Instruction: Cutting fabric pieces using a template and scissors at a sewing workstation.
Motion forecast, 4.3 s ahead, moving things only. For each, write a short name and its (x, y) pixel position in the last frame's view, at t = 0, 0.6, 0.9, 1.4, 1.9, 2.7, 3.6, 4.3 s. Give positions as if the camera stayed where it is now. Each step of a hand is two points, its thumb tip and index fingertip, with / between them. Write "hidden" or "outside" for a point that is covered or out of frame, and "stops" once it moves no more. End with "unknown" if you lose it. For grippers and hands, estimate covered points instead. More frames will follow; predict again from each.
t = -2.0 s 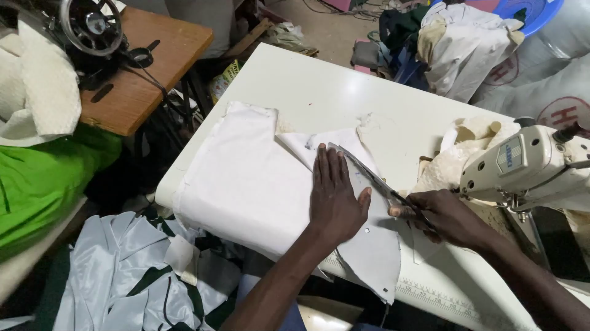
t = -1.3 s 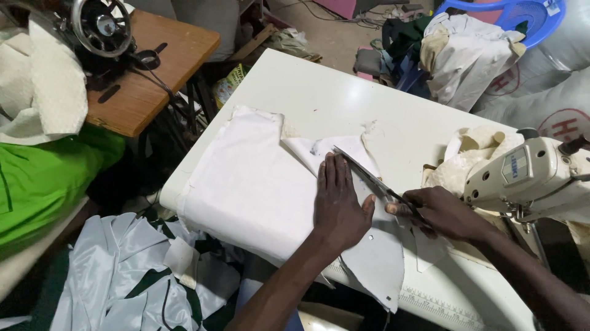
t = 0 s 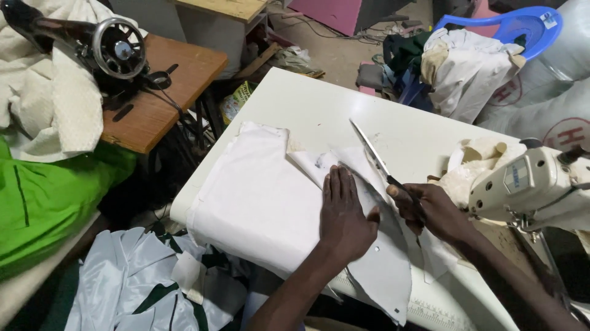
large black-handled tailor's scissors: (387, 177) (437, 301) (438, 297) (403, 310) (363, 251) (349, 232) (347, 206) (344, 201)
grey leaf-shaped template: (373, 241) (371, 235) (382, 213) (395, 216) stops
left hand: (379, 211)/(351, 177) (398, 227)/(375, 187) (410, 210)/(380, 175) (348, 195)/(340, 172) (321, 207)/(309, 178) (320, 204)/(305, 175) (323, 205)/(307, 179) (322, 205)/(306, 179)
right hand: (390, 188)/(402, 209) outside outside outside (387, 254)/(371, 299) (360, 235)/(367, 284) (353, 197)/(345, 240) (350, 185)/(337, 223)

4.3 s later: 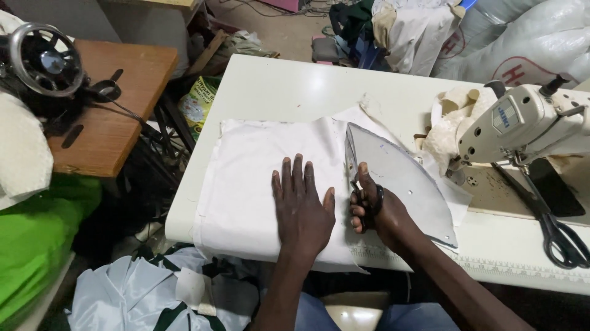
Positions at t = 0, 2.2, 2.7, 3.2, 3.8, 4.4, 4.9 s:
large black-handled tailor's scissors: (355, 178) (474, 289) (460, 289) (491, 295) (533, 323) (505, 299) (498, 297)
white fabric sheet: (272, 191) (267, 156) stops
right hand: (359, 161)/(352, 203) (500, 327)/outside (474, 325)/outside outside outside/(544, 330) (554, 330)/outside outside

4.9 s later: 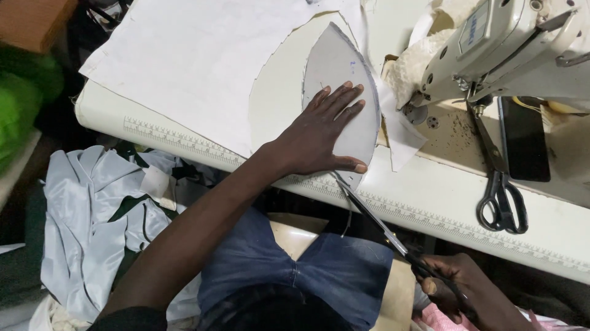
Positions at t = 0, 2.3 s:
large black-handled tailor's scissors: (396, 243) (382, 245)
grey leaf-shaped template: (341, 105) (322, 133)
left hand: (365, 172)/(364, 101) (312, 127)/(305, 99)
right hand: (421, 282)/(423, 291) (388, 285)/(380, 271)

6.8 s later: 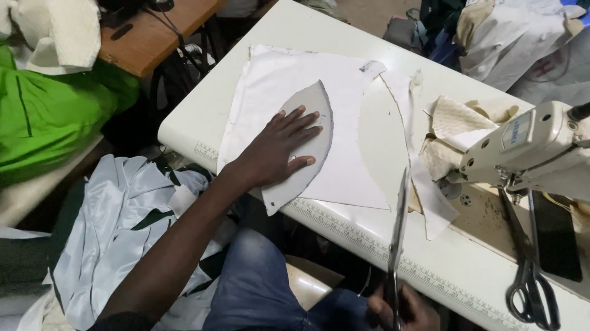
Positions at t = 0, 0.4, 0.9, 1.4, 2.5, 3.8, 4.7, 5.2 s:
large black-handled tailor's scissors: (394, 257) (360, 142) (368, 142) (375, 147) (313, 150) (356, 162) (373, 164) (393, 169)
grey leaf-shaped template: (301, 147) (298, 145) (299, 144) (324, 112) (323, 118) (322, 137) (323, 129) (320, 128)
left hand: (313, 160)/(322, 128) (313, 156)/(319, 124) (312, 109)/(302, 80) (334, 70)/(337, 64) (297, 109)/(293, 93) (329, 85)/(319, 64) (335, 55)/(330, 47) (351, 168)/(338, 124)
right hand: (371, 299)/(376, 305) (340, 179)/(350, 177) (343, 178)/(349, 180) (348, 181)/(354, 188) (321, 172)/(335, 174) (348, 191)/(364, 190) (354, 189)/(367, 188) (362, 192)/(374, 193)

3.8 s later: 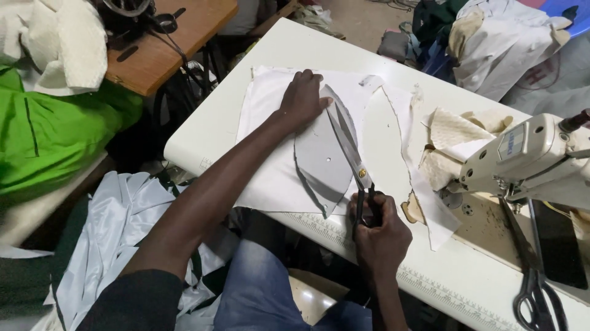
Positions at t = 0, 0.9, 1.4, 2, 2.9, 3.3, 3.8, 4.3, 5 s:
large black-handled tailor's scissors: (361, 175) (379, 177) (398, 181) (400, 180) (408, 263) (384, 275) (357, 289) (340, 270) (335, 253)
white fabric sheet: (300, 143) (300, 143) (300, 143) (300, 143) (300, 143) (300, 143) (285, 144) stops
left hand: (331, 100)/(320, 80) (337, 73)/(332, 65) (356, 180)/(342, 138) (357, 115)/(333, 85) (323, 187)/(322, 152) (334, 182)/(345, 150) (347, 194)/(347, 158) stops
right hand: (355, 202)/(371, 201) (361, 201)/(374, 199) (369, 204)/(381, 204) (371, 204)/(383, 203) (405, 295)/(394, 304) unknown

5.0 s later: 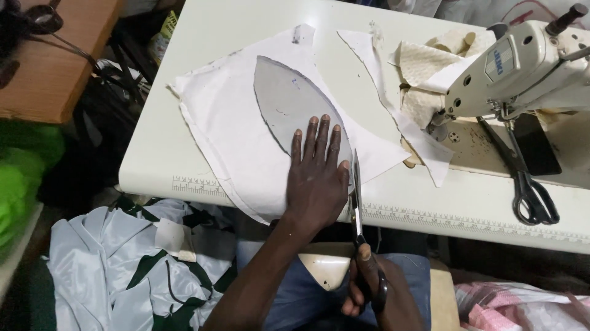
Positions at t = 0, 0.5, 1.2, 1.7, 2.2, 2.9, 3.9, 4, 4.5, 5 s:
large black-handled tailor's scissors: (358, 225) (358, 211) (367, 194) (372, 188) (374, 186) (375, 170) (367, 142) (365, 137) (360, 128) (356, 119)
left hand: (345, 163)/(338, 125) (345, 163)/(339, 125) (346, 164)/(342, 125) (347, 164)/(343, 125) (347, 163)/(343, 126) (345, 146)/(333, 112) (336, 113)/(308, 84) stops
right hand: (363, 245)/(354, 284) (364, 229)/(358, 285) (367, 210)/(381, 249) (367, 207)/(390, 250) (363, 201)/(389, 231) (388, 197)/(389, 220) (382, 168)/(395, 194) (385, 161)/(394, 188) (373, 151)/(397, 170) (363, 134)/(391, 154)

